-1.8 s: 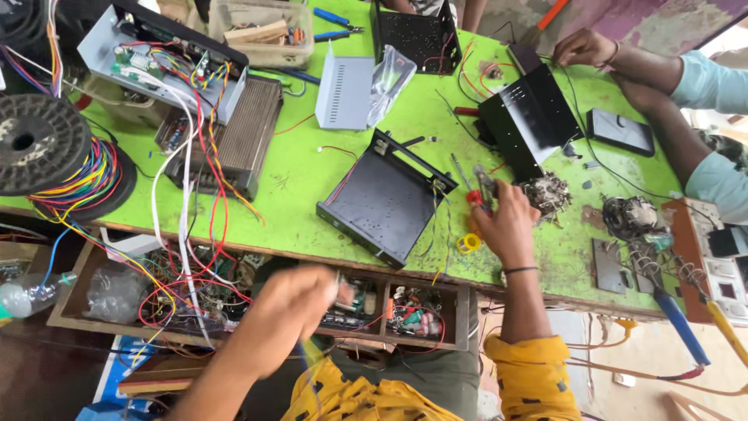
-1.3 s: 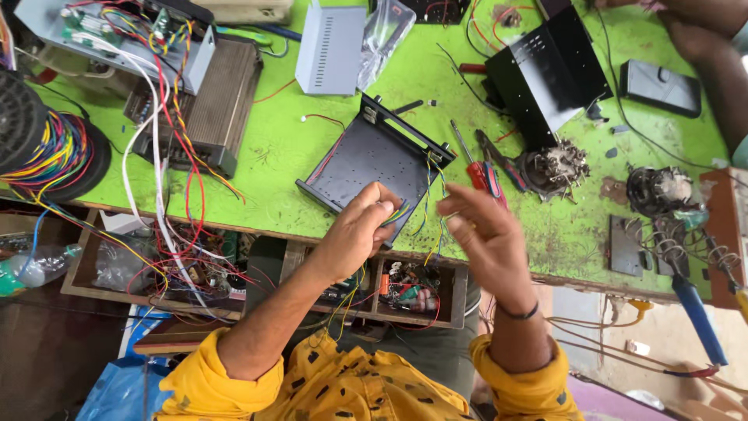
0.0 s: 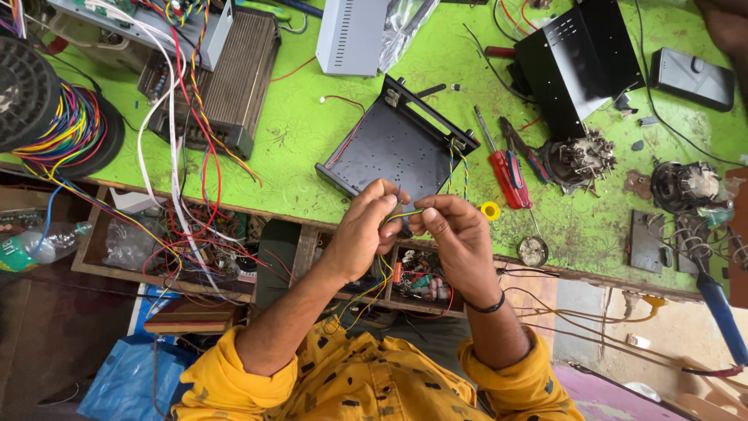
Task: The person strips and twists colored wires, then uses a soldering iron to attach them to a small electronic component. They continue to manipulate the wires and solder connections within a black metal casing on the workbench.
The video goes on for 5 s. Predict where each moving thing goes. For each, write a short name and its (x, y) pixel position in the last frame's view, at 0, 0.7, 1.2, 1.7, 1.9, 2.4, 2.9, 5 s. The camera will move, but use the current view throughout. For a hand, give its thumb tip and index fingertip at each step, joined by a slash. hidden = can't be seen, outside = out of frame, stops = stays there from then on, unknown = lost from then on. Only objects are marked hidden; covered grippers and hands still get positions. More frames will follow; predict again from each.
yellow, green and blue wire bundle: (388, 240) (388, 243) (378, 301) (385, 122) (368, 104) (375, 115) (378, 116) (364, 145)
left hand: (390, 200)/(404, 204) (397, 203)/(405, 210) (187, 157)/(180, 157) outside outside (3, 76)/(7, 73) (11, 79)/(8, 75) (70, 146)/(61, 132)
right hand: (427, 213)/(420, 206) (418, 221)/(418, 215) (635, 230)/(624, 223) outside (745, 124)/outside (729, 139)/(740, 130) outside unknown

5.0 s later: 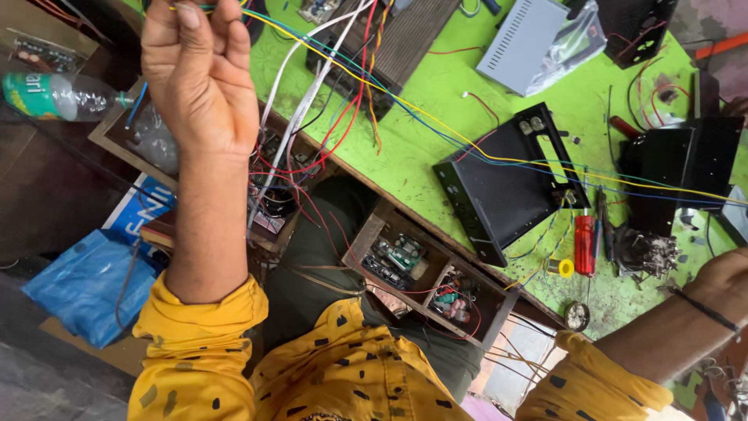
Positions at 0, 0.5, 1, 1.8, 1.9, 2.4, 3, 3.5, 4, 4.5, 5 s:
yellow, green and blue wire bundle: (479, 156) (467, 156) (575, 114) (516, 99) (518, 100) (507, 104) (506, 113) (503, 111) (501, 110) (560, 107) (515, 109)
left hand: (189, 13)/outside (192, 26)/(189, 21) (330, 86)/(329, 69) (425, 114)/(430, 109) (425, 122)/(431, 115) (410, 112)/(412, 105) (427, 130)/(425, 123) (422, 124)/(422, 118) (418, 124)/(419, 114) (463, 100)/(460, 92) (494, 186)/(481, 179)

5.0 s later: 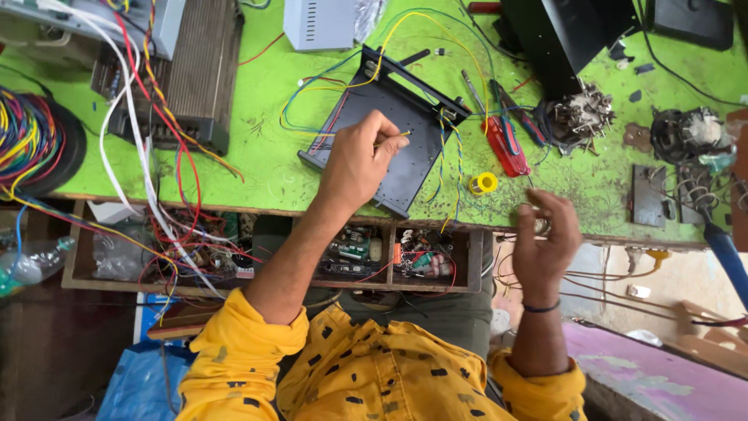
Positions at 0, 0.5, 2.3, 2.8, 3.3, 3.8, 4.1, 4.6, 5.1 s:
yellow, green and blue wire bundle: (376, 56) (376, 42) outside (281, 156) (235, 250) (406, 238) (408, 227) (408, 223) (422, 216)
left hand: (404, 137)/(390, 137) (380, 130)/(376, 123) unknown
right hand: (521, 203)/(529, 192) (527, 176)/(533, 170) (539, 64)/(525, 77) (628, 159)/(615, 149) (623, 221)/(607, 209) (413, 241)/(416, 218) (415, 234)/(425, 205) (423, 224)/(416, 210) (424, 225)/(438, 206)

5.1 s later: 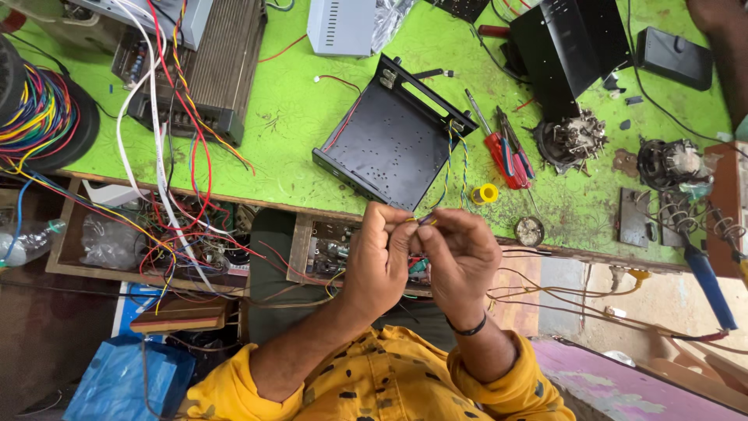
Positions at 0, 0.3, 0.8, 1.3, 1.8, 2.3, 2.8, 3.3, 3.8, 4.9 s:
yellow, green and blue wire bundle: (423, 222) (420, 225) (405, 230) (408, 228) (408, 227) (408, 231) (409, 230) (409, 228) (410, 232) (477, 143)
left hand: (414, 225)/(407, 220) (416, 231)/(408, 225) (409, 233)/(403, 233) (409, 232)/(403, 230) (405, 228)/(398, 227) (409, 235)/(402, 233) (409, 234)/(404, 236) (407, 231)/(403, 234) (410, 234)/(407, 232) (410, 215)/(412, 236)
right hand: (424, 231)/(439, 213) (438, 229)/(441, 213) (420, 231)/(422, 222) (423, 227)/(422, 213) (416, 232)/(419, 215) (422, 229)/(417, 221) (416, 233)/(413, 221) (416, 233)/(414, 223) (413, 237)/(410, 224) (618, 17)/(624, 23)

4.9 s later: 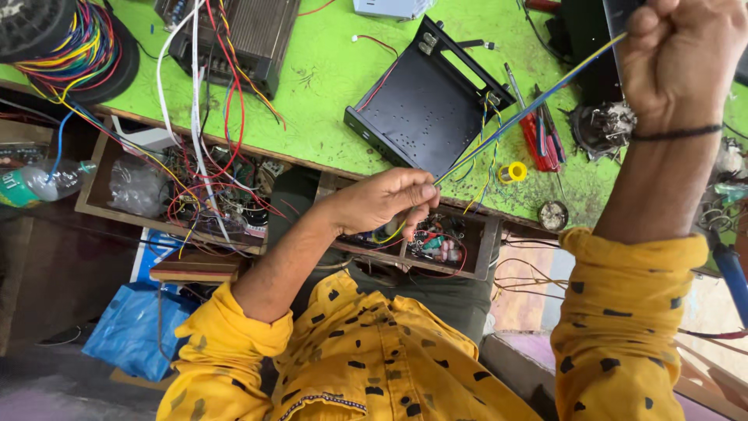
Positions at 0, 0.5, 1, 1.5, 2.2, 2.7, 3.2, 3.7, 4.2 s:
yellow, green and blue wire bundle: (508, 123) (506, 95) (554, 107) (526, 89) (523, 95) (431, 89) (404, 87) (427, 76) (453, 60)
blue-handled wire cutters: hidden hidden hidden hidden hidden hidden outside outside (630, 29)
left hand: (433, 189)/(431, 211) (415, 193)/(415, 209) (396, 181)/(403, 177) (379, 139)/(385, 128) (382, 150)/(390, 138) (306, 154)/(318, 140) (350, 149)/(353, 138) (368, 136)/(375, 123) (408, 108)/(413, 95)
right hand: (675, 1)/(682, 7) outside outside (744, 5)/outside (728, 16)/(731, 9) outside outside outside (570, 61)/(591, 39)

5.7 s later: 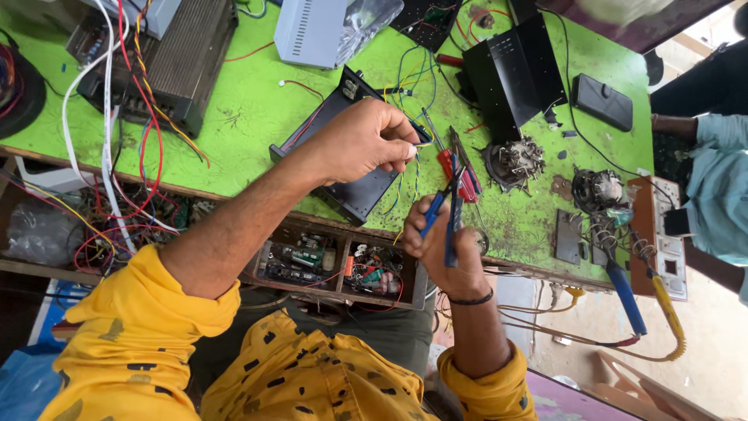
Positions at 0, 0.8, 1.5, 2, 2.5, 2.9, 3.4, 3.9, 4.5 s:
yellow, green and blue wire bundle: (409, 99) (418, 91) (416, 92) (414, 86) (362, 165) (326, 222) (285, 285) (286, 271) (322, 238)
cut length of yellow, green and blue wires: hidden hidden hidden hidden (399, 106) (459, 141) (435, 149) (443, 148) (439, 129)
blue-handled wire cutters: (448, 210) (448, 188) (448, 189) (462, 181) (493, 144) (583, 152) (595, 182) (546, 160) (546, 160)
left hand: (412, 152)/(412, 149) (437, 163)/(435, 159) (439, 166)/(434, 163) (448, 133)/(444, 129) (251, 72)/(254, 65) (204, 341)/(214, 344) (284, 287)/(292, 288) (286, 275)/(284, 280) (317, 242)/(323, 242)
right hand: (469, 227)/(426, 207) (431, 205)/(442, 166) (430, 204)/(431, 188) (444, 182)/(448, 182) (482, 150)/(511, 132) (553, 161)/(585, 136) (570, 184)/(597, 166) (460, 170)/(479, 178) (493, 163)/(492, 169)

